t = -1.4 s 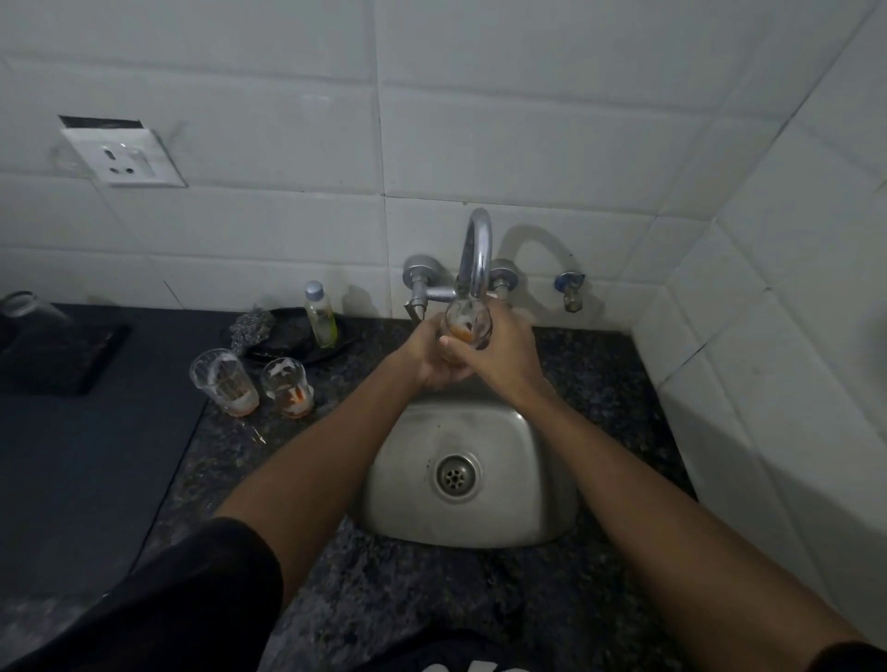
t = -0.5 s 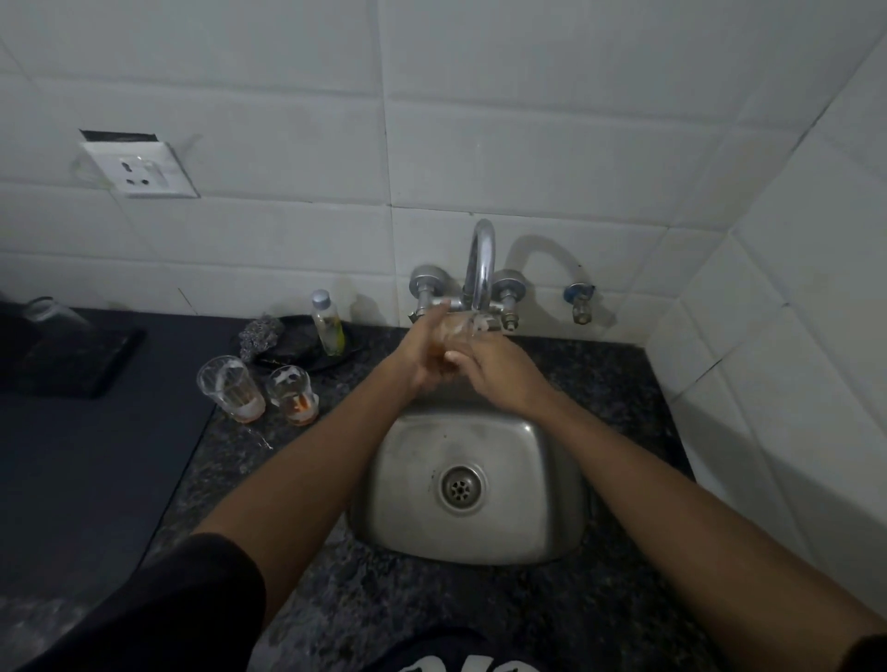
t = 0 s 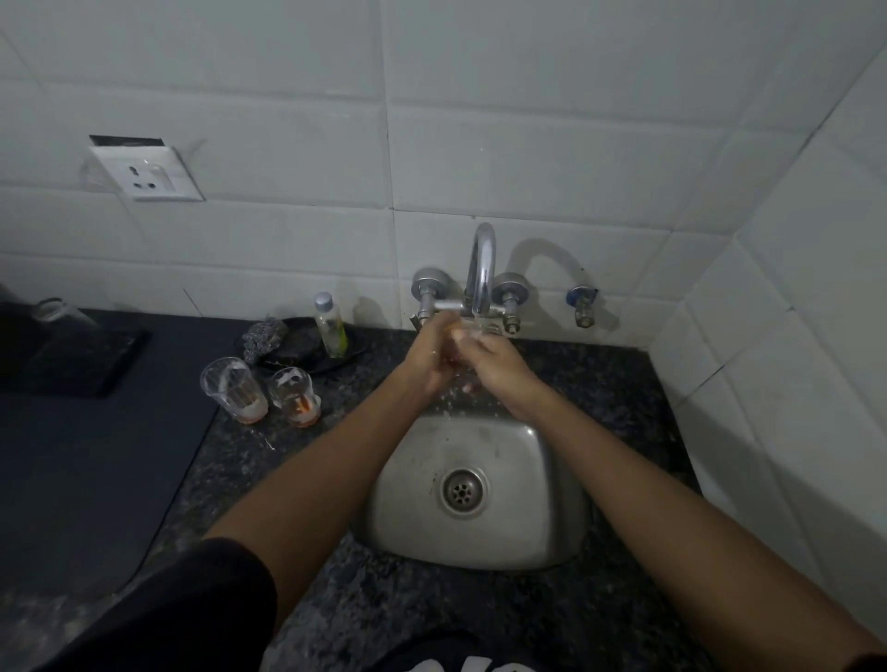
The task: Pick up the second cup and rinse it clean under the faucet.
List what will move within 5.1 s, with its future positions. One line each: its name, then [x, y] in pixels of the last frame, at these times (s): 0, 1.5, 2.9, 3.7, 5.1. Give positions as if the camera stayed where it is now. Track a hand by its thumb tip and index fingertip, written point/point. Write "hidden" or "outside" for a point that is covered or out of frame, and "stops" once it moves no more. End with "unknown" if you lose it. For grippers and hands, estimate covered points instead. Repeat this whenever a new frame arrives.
left hand: [459, 318]/[476, 329] [461, 312]/[474, 325] [471, 313]/[479, 327] [466, 314]/[437, 293] [461, 307]/[480, 319]
right hand: [456, 338]/[445, 341] [450, 356]/[447, 358] [459, 344]/[445, 332] [475, 361]/[488, 322] [489, 332]/[478, 319]

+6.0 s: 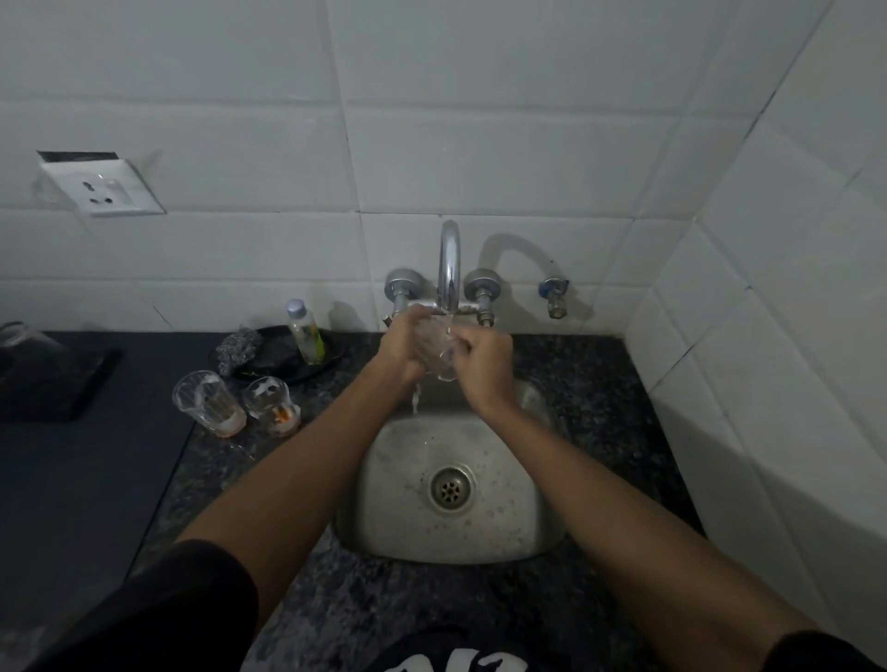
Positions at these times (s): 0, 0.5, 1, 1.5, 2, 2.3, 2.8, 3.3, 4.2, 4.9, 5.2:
clear drinking glass: [438, 344] [441, 347] [442, 342] [434, 346] [438, 359] [447, 352] [456, 357] [463, 356] [455, 354] [453, 356] [448, 357]
left hand: [438, 312]/[448, 320] [441, 302]/[457, 319] [436, 310]/[450, 320] [433, 305]/[445, 321] [432, 318]/[437, 305] [445, 325]/[445, 314] [446, 367]/[453, 324] stops
right hand: [454, 337]/[448, 316] [442, 340]/[438, 321] [464, 334]/[456, 316] [440, 345]/[434, 322] [431, 399]/[432, 362] [430, 378]/[440, 357] [444, 383]/[454, 339] [439, 366]/[454, 351] [448, 377]/[454, 321] [447, 383]/[450, 326] [450, 378]/[447, 330]

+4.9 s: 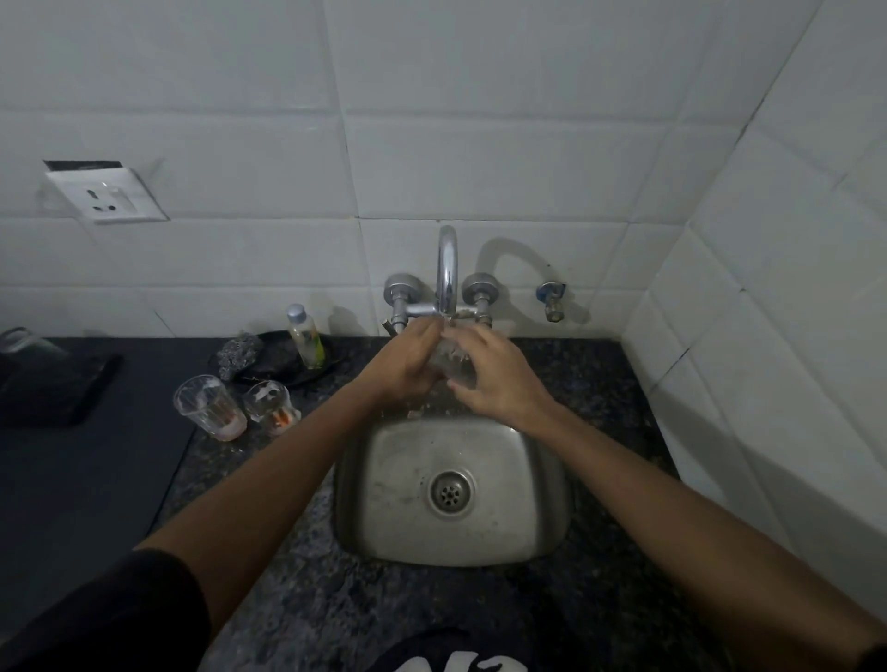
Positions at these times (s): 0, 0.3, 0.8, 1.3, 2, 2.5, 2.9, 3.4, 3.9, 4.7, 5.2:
clear drinking glass: [452, 358] [448, 359] [447, 356] [436, 363] [438, 362] [444, 350] [440, 355] [438, 369] [438, 346] [445, 346] [438, 359]
left hand: [445, 367]/[451, 338] [444, 370]/[450, 332] [454, 375]/[453, 337] [439, 339]/[455, 343] [438, 349]/[456, 350] [436, 350]/[455, 346] [440, 345]/[453, 345] [443, 353]/[453, 357] [437, 340]/[458, 338] stops
right hand: [446, 384]/[449, 328] [449, 379]/[446, 332] [462, 379]/[443, 334] [469, 367]/[439, 336] [457, 380]/[449, 377] [435, 378]/[446, 355] [436, 378]/[445, 361] [458, 369]/[468, 381] [450, 381]/[457, 365] [442, 375]/[451, 368] [471, 375]/[459, 372]

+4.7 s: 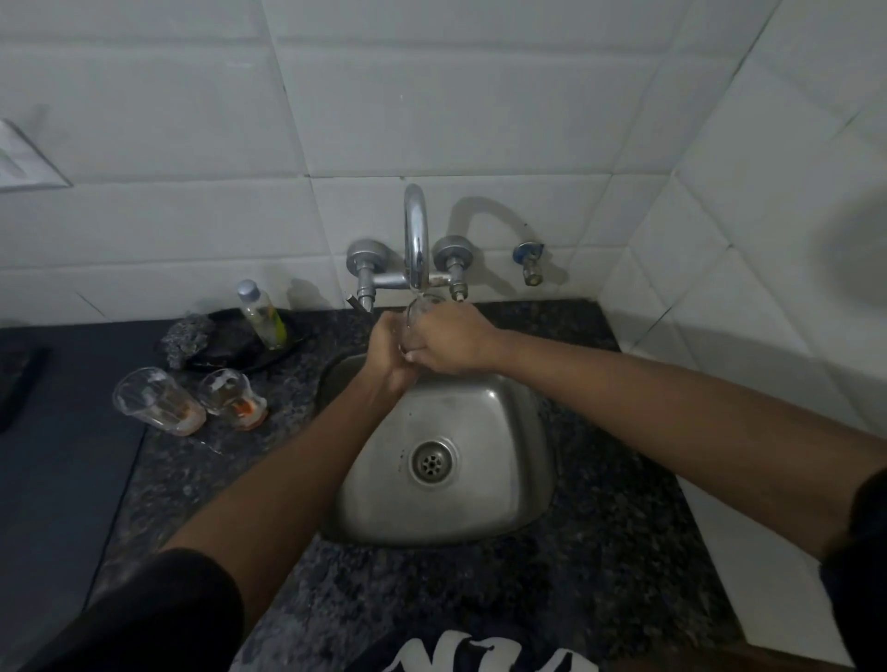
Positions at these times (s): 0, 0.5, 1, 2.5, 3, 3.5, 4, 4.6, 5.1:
clear drinking glass: [419, 323] [411, 338] [423, 332] [428, 372] [427, 359] [426, 350] [424, 347] [419, 352] [428, 352]
left hand: [410, 317]/[433, 313] [413, 313]/[433, 319] [408, 317]/[432, 323] [413, 314]/[419, 318] [380, 312]/[353, 314] [366, 310]/[364, 311] [370, 322]/[368, 313] [373, 353]/[360, 321] [372, 355]/[355, 327]
right hand: [417, 355]/[426, 347] [448, 353]/[435, 350] [414, 363]/[417, 348] [412, 393]/[434, 363] [409, 388]/[423, 336] [409, 386]/[421, 337] [408, 381]/[419, 332] [398, 380]/[416, 331] [398, 369]/[426, 324]

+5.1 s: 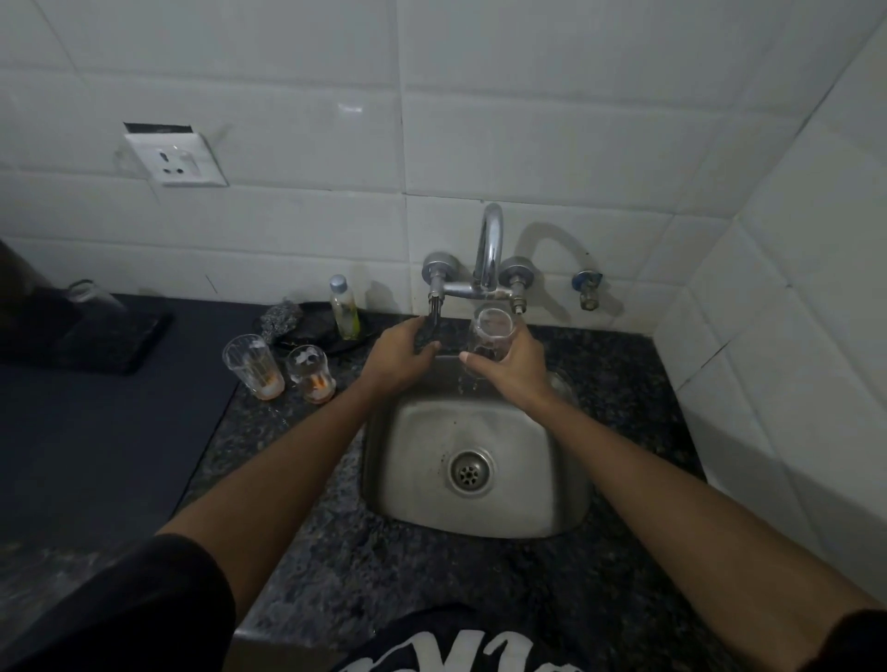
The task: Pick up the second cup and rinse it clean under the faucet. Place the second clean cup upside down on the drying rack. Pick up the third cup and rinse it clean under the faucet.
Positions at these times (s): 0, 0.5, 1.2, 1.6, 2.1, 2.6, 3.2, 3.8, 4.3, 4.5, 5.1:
clear drinking glass: [489, 339] [485, 341] [342, 327] [143, 316] [50, 308] [69, 322] [65, 325] stops
small stained drinking glass: [312, 374] [312, 374] [312, 374] [312, 374] [312, 374] [312, 374] [312, 374] [312, 374] [312, 374] [338, 374] [458, 364]
left hand: [437, 344]/[425, 320] [437, 348]/[419, 320] [295, 372]/[276, 348] [123, 389]/[91, 371] [78, 398]/[34, 386] [81, 392]/[37, 385] [81, 392]/[35, 384] [144, 405]/[133, 391] [259, 438]/[235, 414] [259, 437]/[232, 413] [389, 381]/[377, 357]
right hand: [459, 357]/[487, 324] [457, 358]/[484, 324] [320, 356]/[342, 310] [118, 346]/[143, 302] [39, 337]/[58, 304] [58, 350]/[76, 312] [55, 352]/[80, 320] [115, 344]/[136, 326] [275, 372]/[314, 335] [285, 380]/[318, 345] [415, 367]/[443, 348]

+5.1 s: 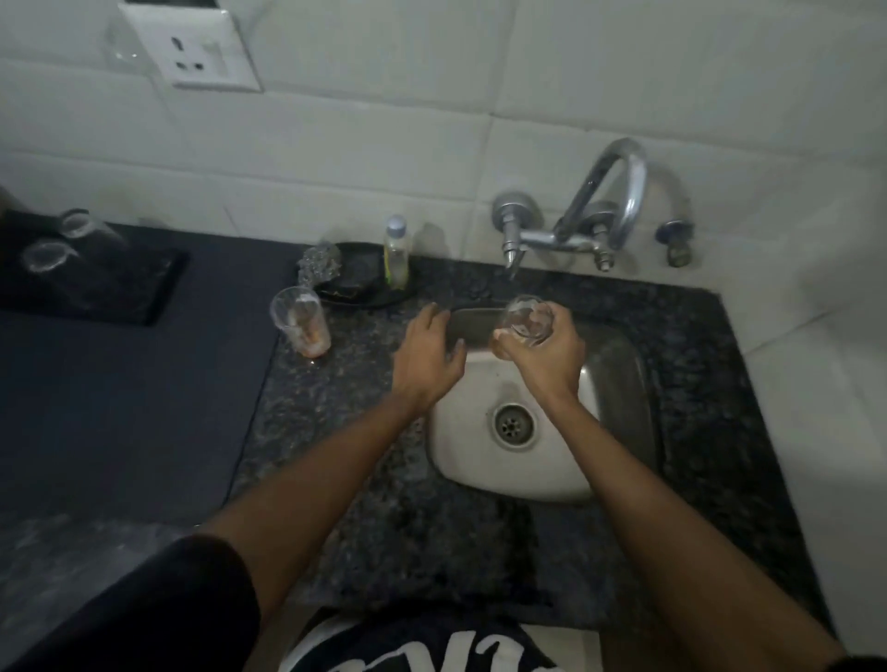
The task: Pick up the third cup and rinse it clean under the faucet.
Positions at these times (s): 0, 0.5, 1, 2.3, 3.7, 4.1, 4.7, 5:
small stained drinking glass: [524, 324] [563, 283] [561, 281] [541, 284] [547, 286] [549, 277] [544, 283] [543, 285]
left hand: [460, 347]/[441, 317] [521, 258]/[507, 282] [510, 263]/[513, 283] [565, 259]/[590, 273] [567, 266]/[579, 282] [568, 254]/[579, 265] [565, 257]/[583, 269] [567, 252]/[588, 267]
right hand: [498, 335]/[532, 315] [568, 287]/[599, 264] [569, 285]/[600, 258] [574, 309]/[571, 286] [565, 316]/[565, 303] [567, 300]/[555, 298] [564, 311]/[557, 291] [560, 314]/[551, 303]

